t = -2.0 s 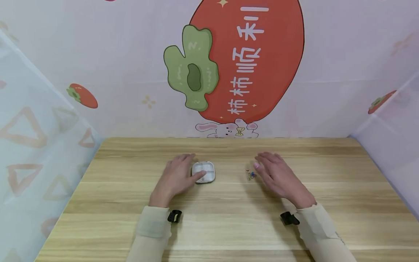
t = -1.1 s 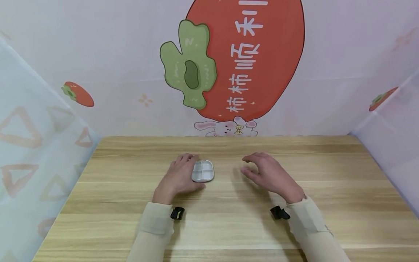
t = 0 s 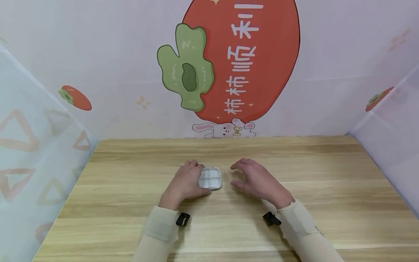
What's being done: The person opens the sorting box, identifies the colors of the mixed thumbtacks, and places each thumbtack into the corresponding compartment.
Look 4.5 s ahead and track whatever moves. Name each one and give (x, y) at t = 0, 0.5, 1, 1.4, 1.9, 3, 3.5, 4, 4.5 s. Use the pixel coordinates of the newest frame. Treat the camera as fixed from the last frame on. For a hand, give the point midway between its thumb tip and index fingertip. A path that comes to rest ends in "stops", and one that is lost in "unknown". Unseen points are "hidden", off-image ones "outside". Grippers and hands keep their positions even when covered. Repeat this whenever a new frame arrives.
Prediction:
white four-compartment box with clear lid: (211, 178) (218, 182) (220, 183) stops
left hand: (205, 181) (212, 186) stops
right hand: (228, 178) (223, 183) (223, 188) (222, 188) (222, 188) (224, 186) (224, 182) (226, 184) (226, 178)

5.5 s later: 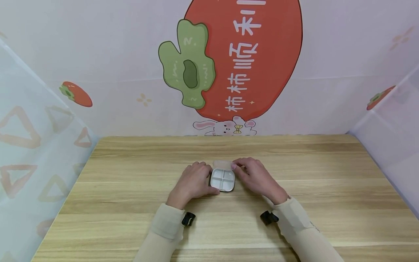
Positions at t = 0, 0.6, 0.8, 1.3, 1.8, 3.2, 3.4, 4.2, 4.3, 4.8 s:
right hand: (229, 167) (230, 167) (230, 166) (230, 166) (231, 166) (247, 173) stops

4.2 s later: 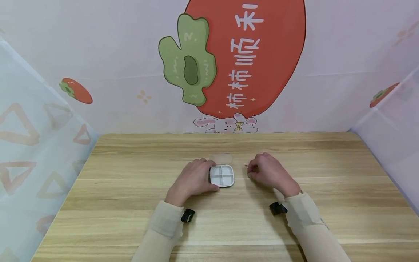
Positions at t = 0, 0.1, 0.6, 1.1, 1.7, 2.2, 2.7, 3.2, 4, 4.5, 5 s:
pale yellow thumbtack: hidden hidden hidden (245, 167) (241, 166) (241, 166) (240, 166) (239, 166) (228, 175) (227, 177) (227, 181)
right hand: (248, 175) (248, 175) (246, 173) (243, 169) (239, 167) (239, 167) (239, 168) (238, 167) (226, 177) (225, 180) (225, 182)

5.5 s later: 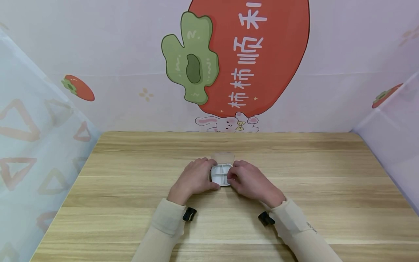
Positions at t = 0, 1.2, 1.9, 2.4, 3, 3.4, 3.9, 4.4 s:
right hand: (226, 183) (225, 182) (226, 182) (228, 180) (234, 176) (238, 173) (244, 170) (247, 168)

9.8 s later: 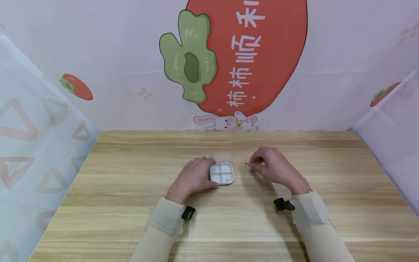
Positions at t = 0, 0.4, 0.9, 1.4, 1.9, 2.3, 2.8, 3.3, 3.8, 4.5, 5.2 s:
blue thumbtack: (251, 170) (249, 167) (246, 166) (240, 167) (236, 168) (233, 168) (232, 168) stops
right hand: (248, 167) (247, 167) (245, 168) (239, 169) (233, 171) (230, 171) stops

